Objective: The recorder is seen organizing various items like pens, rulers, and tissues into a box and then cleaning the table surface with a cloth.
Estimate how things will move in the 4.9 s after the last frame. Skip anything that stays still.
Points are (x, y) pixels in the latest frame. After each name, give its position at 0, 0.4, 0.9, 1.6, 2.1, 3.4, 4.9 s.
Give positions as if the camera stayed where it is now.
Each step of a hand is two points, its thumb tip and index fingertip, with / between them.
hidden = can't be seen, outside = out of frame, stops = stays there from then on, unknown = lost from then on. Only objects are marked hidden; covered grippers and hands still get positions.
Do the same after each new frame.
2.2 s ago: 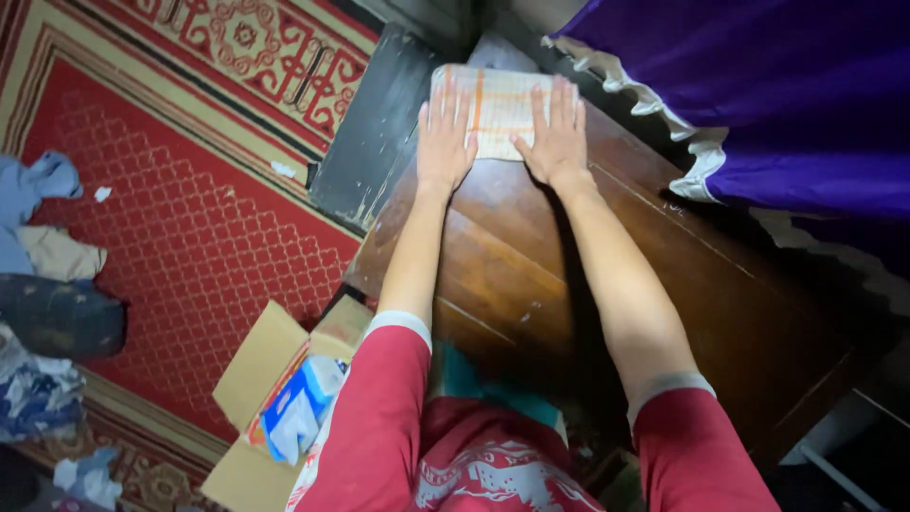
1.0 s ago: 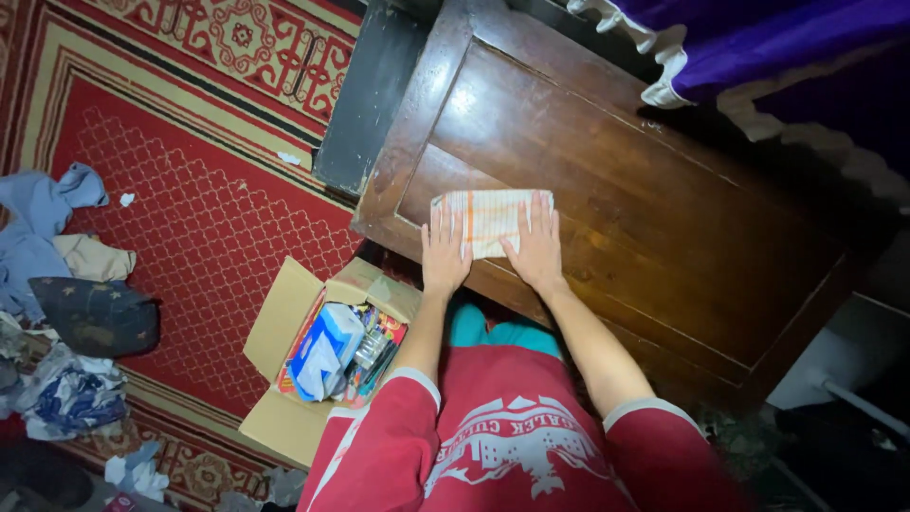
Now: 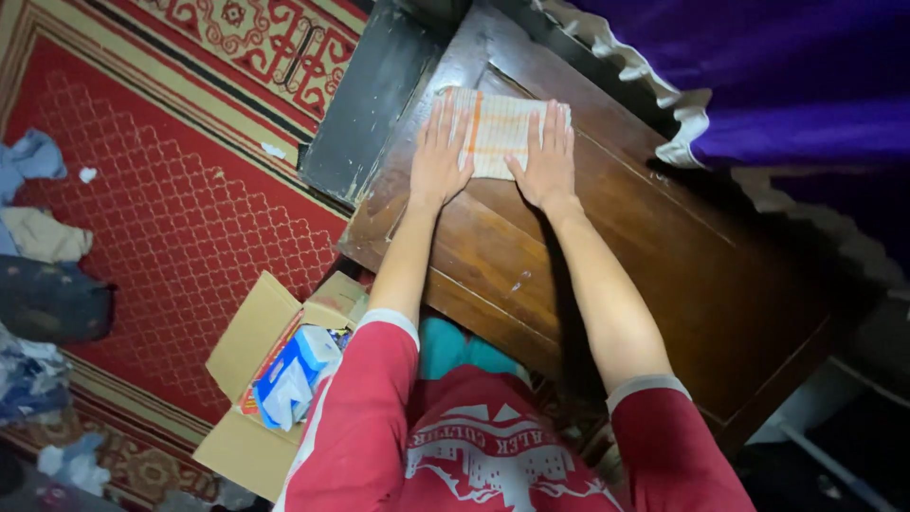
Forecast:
white cloth with orange stripes: (499, 134) (471, 164) (455, 277) (430, 174) (408, 233) (544, 182) (707, 247)
left hand: (470, 158)/(463, 108) (446, 191)/(430, 147) (437, 305)/(413, 269) (404, 186)/(385, 150) (390, 259)/(364, 225) (510, 189)/(510, 147) (691, 248)/(706, 210)
right hand: (507, 156)/(539, 110) (482, 183)/(506, 137) (469, 291)/(481, 248) (444, 192)/(459, 140) (425, 246)/(432, 198) (546, 203)/(585, 166) (697, 268)/(748, 248)

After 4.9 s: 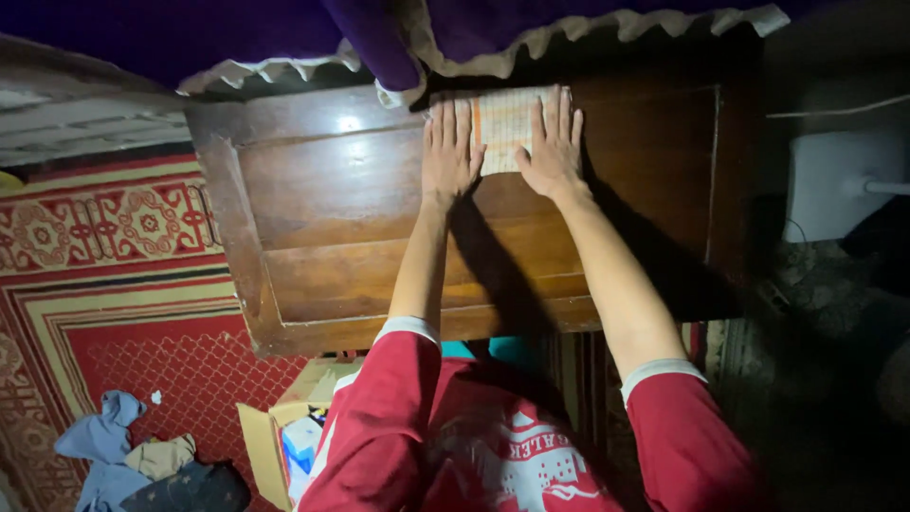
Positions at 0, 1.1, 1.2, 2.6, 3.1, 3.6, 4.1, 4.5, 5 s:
white cloth with orange stripes: (500, 129) (540, 323) (545, 314) (629, 265) (645, 319) (697, 192) (667, 98) (583, 147) (510, 286)
left hand: (483, 144)/(463, 103) (521, 335)/(507, 299) (528, 330)/(512, 294) (614, 283)/(595, 245) (627, 333)/(613, 296) (686, 206)/(678, 162) (655, 116)/(638, 70) (566, 184)/(533, 148) (498, 316)/(461, 293)
right hand: (517, 151)/(542, 98) (548, 342)/(575, 302) (553, 332)/(578, 294) (635, 278)/(666, 240) (651, 332)/(682, 295) (707, 203)/(743, 164) (682, 106)/(707, 56) (598, 150)/(615, 100) (530, 288)/(531, 247)

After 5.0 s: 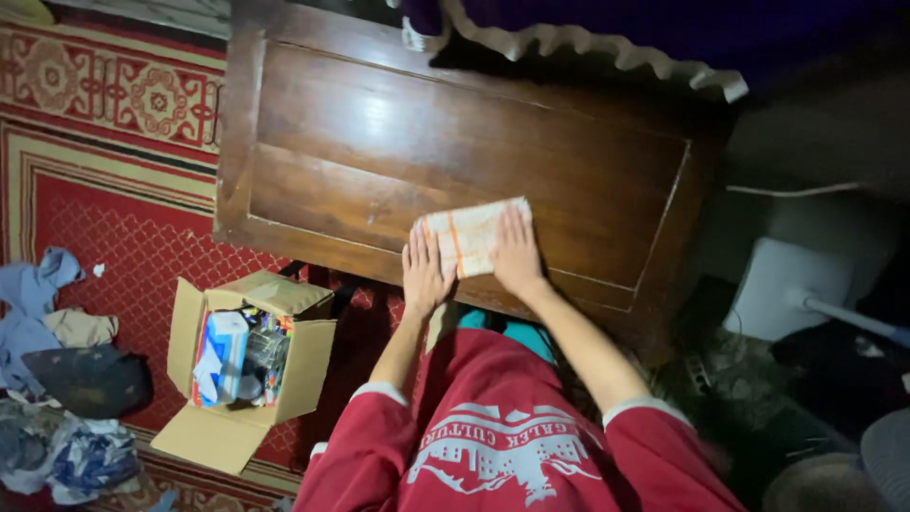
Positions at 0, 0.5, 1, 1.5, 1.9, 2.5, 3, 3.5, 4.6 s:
white cloth with orange stripes: (473, 239) (435, 190) (369, 99) (330, 139) (327, 228) (256, 177) (279, 101) (335, 187) (331, 164)
left hand: (454, 262)/(428, 229) (420, 205)/(410, 169) (357, 109)/(335, 75) (327, 157)/(304, 124) (330, 247)/(302, 221) (255, 195)/(220, 177) (274, 121)/(250, 88) (329, 204)/(311, 176) (321, 178)/(303, 147)
right hand: (490, 248)/(503, 212) (445, 200)/(457, 159) (380, 105)/(388, 59) (337, 148)/(326, 110) (331, 233)/(316, 205) (266, 181)/(249, 150) (291, 106)/(282, 62) (345, 193)/(340, 153) (340, 171)/(338, 131)

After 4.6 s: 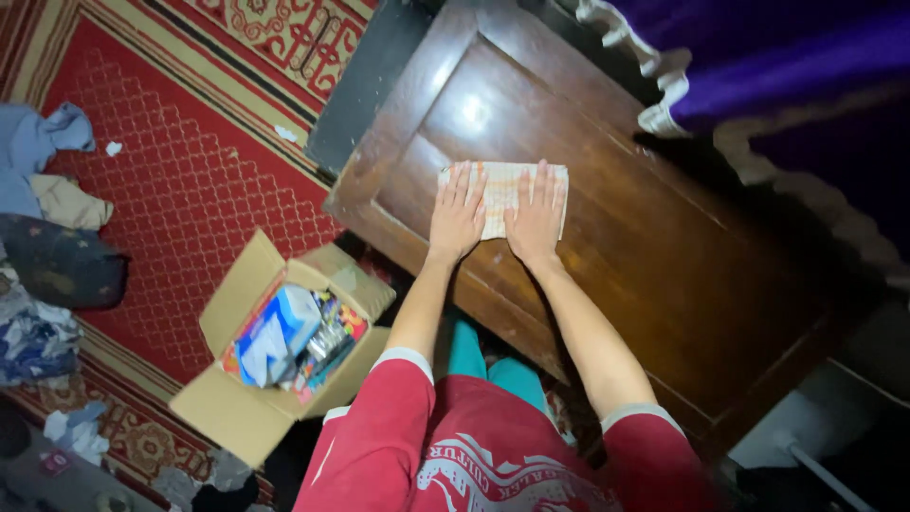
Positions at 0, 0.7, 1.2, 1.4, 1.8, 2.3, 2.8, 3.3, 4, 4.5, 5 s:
white cloth with orange stripes: (500, 199) (479, 31) (452, 101) (437, 140) (416, 235) (430, 271) (384, 185) (465, 222) (489, 275) (497, 140) (502, 30)
left hand: (482, 207)/(481, 171) (462, 42)/outside (435, 117)/(424, 72) (420, 158)/(409, 117) (403, 249)/(385, 215) (418, 284)/(396, 252) (371, 198)/(349, 162) (446, 234)/(442, 198) (471, 281)/(476, 248) (475, 147)/(479, 106) (485, 36)/outside
right hand: (504, 208)/(525, 169) (486, 43)/outside (462, 110)/(473, 61) (446, 149)/(454, 102) (426, 241)/(428, 201) (439, 276)/(442, 241) (395, 192)/(397, 152) (471, 233)/(486, 195) (493, 285)/(514, 250) (500, 152)/(521, 111) (507, 49)/(538, 5)

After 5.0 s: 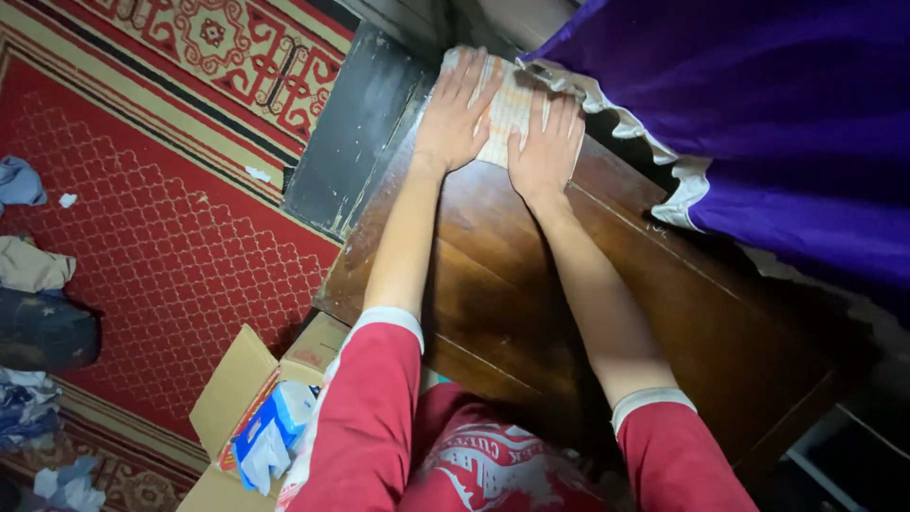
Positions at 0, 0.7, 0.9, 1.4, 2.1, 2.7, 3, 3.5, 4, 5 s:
white cloth with orange stripes: (506, 114) (521, 237) (529, 285) (574, 381) (630, 358) (695, 277) (679, 320) (647, 419) (634, 484) (757, 344)
left hand: (487, 120)/(499, 69) (497, 242)/(507, 205) (506, 292)/(523, 260) (554, 381)/(574, 353) (614, 361)/(645, 336) (678, 284)/(710, 256) (661, 327)/(698, 302) (633, 422)/(663, 406) (620, 482)/(645, 464) (740, 351)/(780, 329)
right hand: (512, 132)/(546, 86) (524, 252)/(551, 214) (540, 302)/(560, 265) (580, 396)/(604, 371) (622, 369)/(652, 344) (686, 289)/(723, 265) (667, 328)/(706, 307) (642, 428)/(674, 408) (633, 489)/(664, 472) (744, 352)/(783, 332)

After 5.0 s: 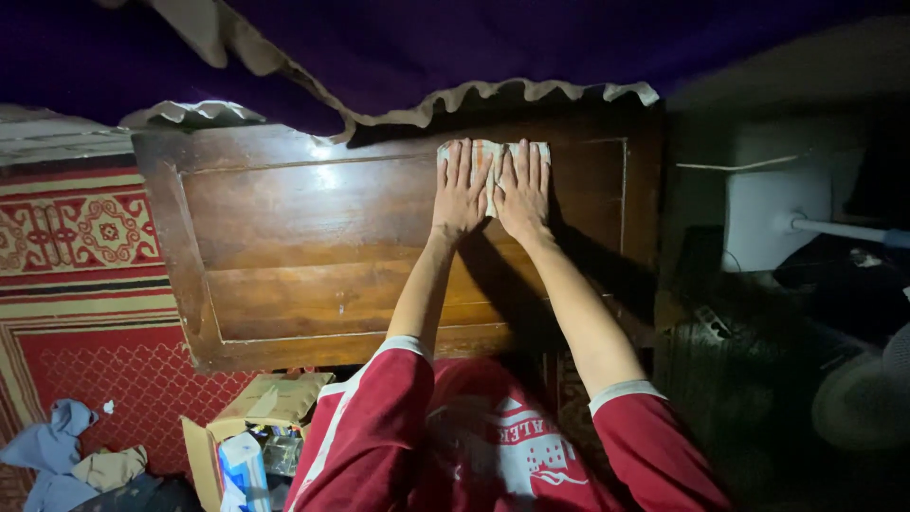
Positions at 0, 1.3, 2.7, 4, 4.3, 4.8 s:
white cloth with orange stripes: (493, 176) (558, 345) (582, 206) (615, 209) (613, 143) (617, 185)
left hand: (485, 192)/(489, 153) (552, 354)/(554, 325) (572, 221)/(578, 185) (606, 225)/(612, 189) (603, 155)/(610, 115) (607, 197)/(615, 164)
right hand: (496, 189)/(508, 151) (560, 352)/(575, 321) (585, 216)/(607, 179) (618, 210)/(642, 179) (619, 146)/(642, 104) (623, 192)/(646, 157)

